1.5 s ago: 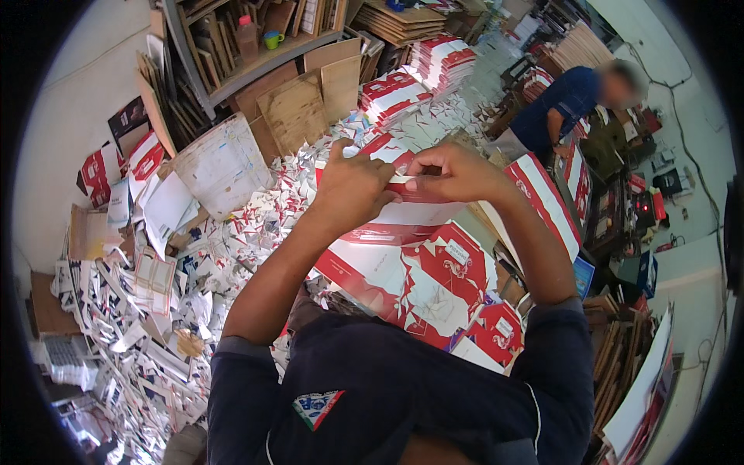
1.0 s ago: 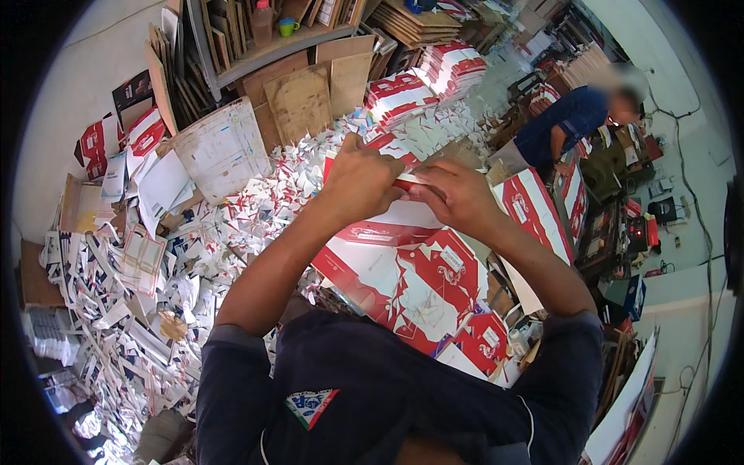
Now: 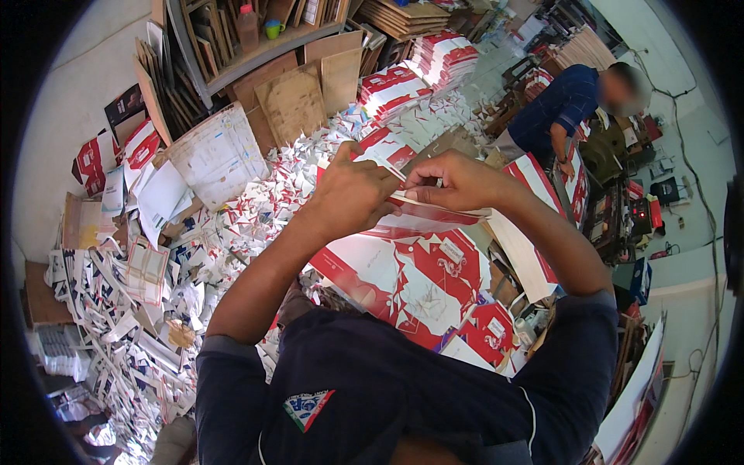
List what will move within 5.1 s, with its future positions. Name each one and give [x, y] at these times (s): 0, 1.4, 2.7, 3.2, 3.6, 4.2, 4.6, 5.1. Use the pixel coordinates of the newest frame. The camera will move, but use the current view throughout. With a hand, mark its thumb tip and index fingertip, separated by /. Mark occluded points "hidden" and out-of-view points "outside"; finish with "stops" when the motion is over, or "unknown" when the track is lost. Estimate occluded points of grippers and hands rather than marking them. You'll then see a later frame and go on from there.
stack of red and white die-cut carton blanks: [407, 215] [426, 336] [367, 291] [366, 224] [368, 223] [384, 215] [379, 222] [381, 236]
left hand: [393, 212]/[388, 190] [393, 323]/[392, 320] [359, 295]/[348, 279] [360, 219]/[347, 199] [369, 208]/[353, 193] [369, 218]/[348, 205] [368, 223]/[351, 206] [366, 234]/[357, 217]
right hand: [411, 197]/[414, 193] [429, 332]/[433, 333] [373, 100]/[359, 82] [383, 219]/[376, 189] [391, 197]/[382, 184] [459, 115]/[468, 91] [377, 213]/[378, 205] [386, 219]/[387, 212]

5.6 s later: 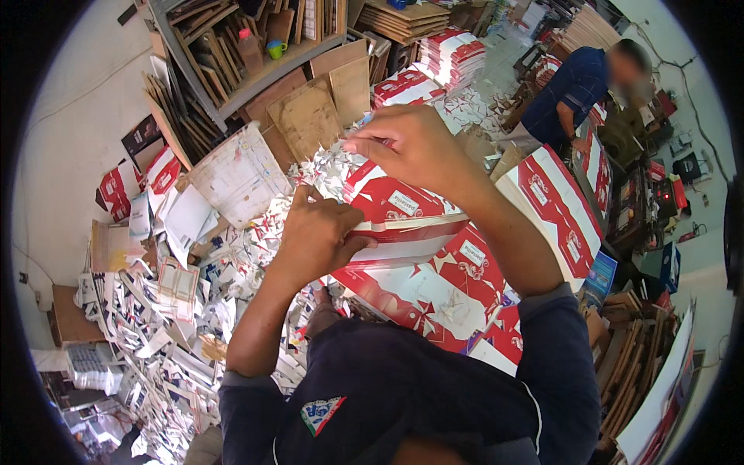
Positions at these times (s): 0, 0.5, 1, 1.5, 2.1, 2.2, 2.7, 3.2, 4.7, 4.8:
stack of red and white die-cut carton blanks: [393, 242] [394, 241] [393, 245] [389, 243] [393, 229] [388, 228] [336, 242] [347, 227] [400, 281] [401, 280]
left hand: [370, 244]/[355, 232] [367, 244]/[354, 229] [371, 244]/[359, 230] [365, 241]/[354, 229] [362, 242]/[339, 231] [358, 239]/[335, 229] [272, 277]/[235, 257] [276, 240]/[272, 233] [385, 238]/[380, 228] [383, 241]/[378, 230]
right hand: [351, 144]/[365, 133] [360, 158]/[359, 95] [412, 230]/[418, 228] [406, 214]/[418, 211] [491, 141]/[489, 150] [492, 144]/[490, 154] [569, 132]/[558, 133] [430, 242]/[433, 229] [442, 274]/[440, 266] [439, 274]/[438, 266]

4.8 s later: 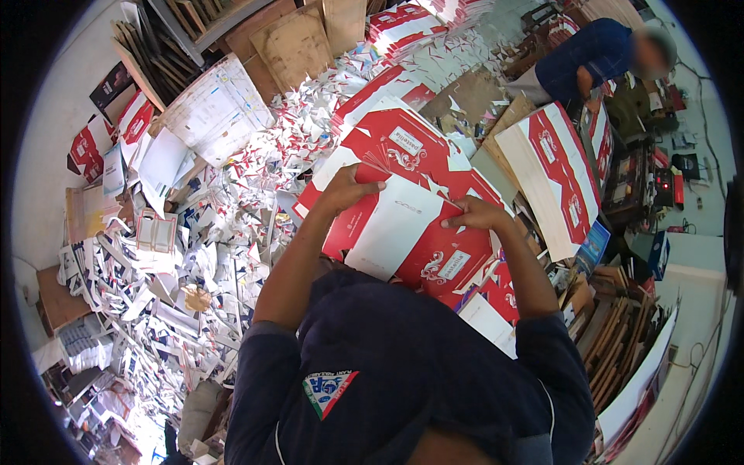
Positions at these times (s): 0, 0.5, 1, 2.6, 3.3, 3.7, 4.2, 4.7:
stack of red and white die-cut carton blanks: [401, 230] [400, 237] [398, 240] [402, 244] [400, 250] [401, 240] [399, 240] [408, 238]
left hand: [384, 187]/[377, 173] [384, 188]/[369, 177] [380, 186]/[362, 183] [375, 195]/[370, 194] [365, 180]/[356, 190] [362, 181]/[354, 191] [359, 184]/[351, 193] [407, 207]/[392, 176]
right hand: [443, 226]/[441, 215] [401, 201]/[408, 187] [393, 201]/[401, 184] [391, 206]/[390, 191] [373, 227]/[385, 217] [431, 158]/[428, 170] [423, 201]/[425, 184] [428, 223]/[429, 207]

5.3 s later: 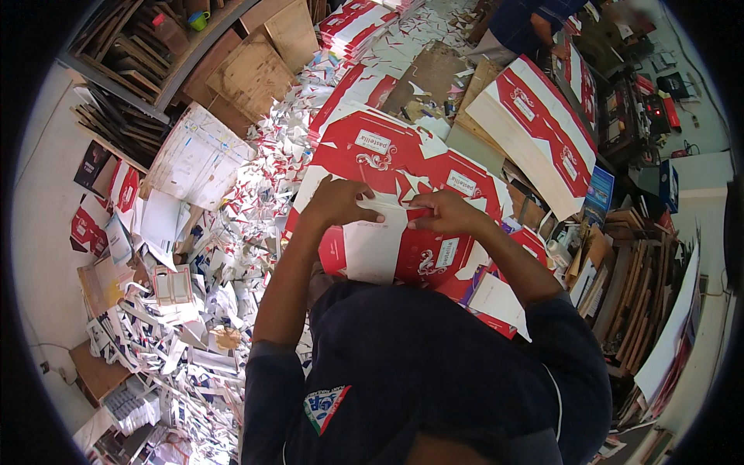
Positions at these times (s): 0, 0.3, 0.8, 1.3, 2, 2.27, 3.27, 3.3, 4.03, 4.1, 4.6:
left hand: [380, 222]/[364, 198] [380, 209]/[370, 204] [370, 213]/[348, 192] [363, 225]/[332, 214] [399, 226]/[391, 208] [398, 222]/[391, 206] [403, 225]/[401, 206] [403, 225]/[401, 206] [392, 226]/[382, 209] [391, 226]/[381, 208] [384, 231]/[375, 211]
right hand: [413, 227]/[411, 210] [412, 234]/[408, 216] [415, 226]/[413, 209] [414, 228]/[412, 206] [411, 221]/[415, 206] [410, 217]/[416, 204] [408, 208]/[410, 199] [407, 207]/[409, 199] [479, 131]/[483, 143] [514, 108]/[511, 121] [360, 179]/[350, 133]

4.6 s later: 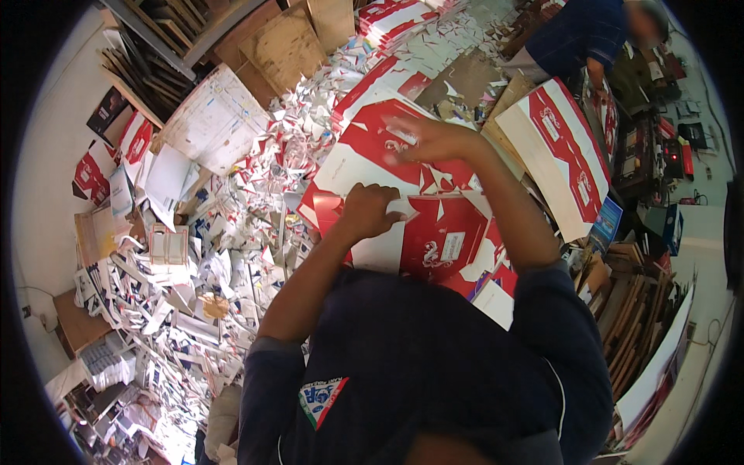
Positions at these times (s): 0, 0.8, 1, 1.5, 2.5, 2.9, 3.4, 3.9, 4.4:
stack of red and white die-cut carton blanks: [403, 236] [419, 173] [425, 173] [427, 166] [424, 196] [407, 222] [416, 239] [402, 237] [401, 234]
left hand: [403, 220]/[396, 199] [413, 180]/[410, 146] [435, 175]/[434, 147] [441, 162]/[431, 140] [428, 185]/[417, 162] [409, 211]/[405, 185] [426, 230]/[417, 212] [411, 219]/[401, 202] [421, 209]/[413, 195]
right hand: [393, 163]/[388, 117] [469, 185]/[479, 171] [470, 184]/[479, 170] [457, 172]/[466, 145] [500, 184]/[490, 180] [489, 204]/[475, 203] [535, 143]/[518, 138] [396, 151]/[403, 112] [437, 210]/[433, 199]

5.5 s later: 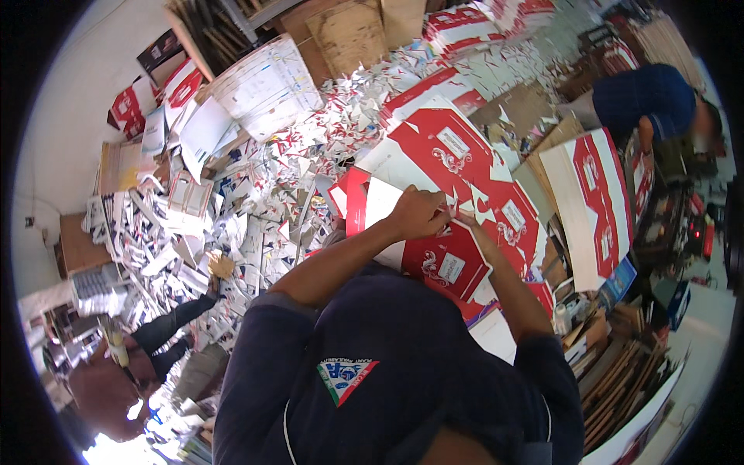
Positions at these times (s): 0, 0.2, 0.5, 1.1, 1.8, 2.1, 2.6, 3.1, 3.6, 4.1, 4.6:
stack of red and white die-cut carton blanks: [416, 244] [414, 243] [412, 242] [409, 246] [417, 241] [415, 245] [411, 242] [444, 200] [447, 195] [453, 198] [458, 195]
left hand: [451, 214]/[438, 208] [443, 215]/[435, 206] [447, 219]/[439, 204] [445, 217]/[428, 206] [439, 214]/[426, 204] [432, 206]/[421, 201] [425, 229]/[407, 223] [483, 225]/[488, 214] [420, 189]/[420, 159] [479, 206]/[472, 193] [483, 190]/[468, 185]
right hand: [450, 217]/[439, 213] [450, 214]/[440, 210] [457, 211]/[451, 212] [511, 178]/[505, 185] [528, 199]/[527, 195] [352, 156]/[383, 104] [460, 270]/[465, 240] [499, 244]/[510, 234] [493, 239]/[505, 229] stops

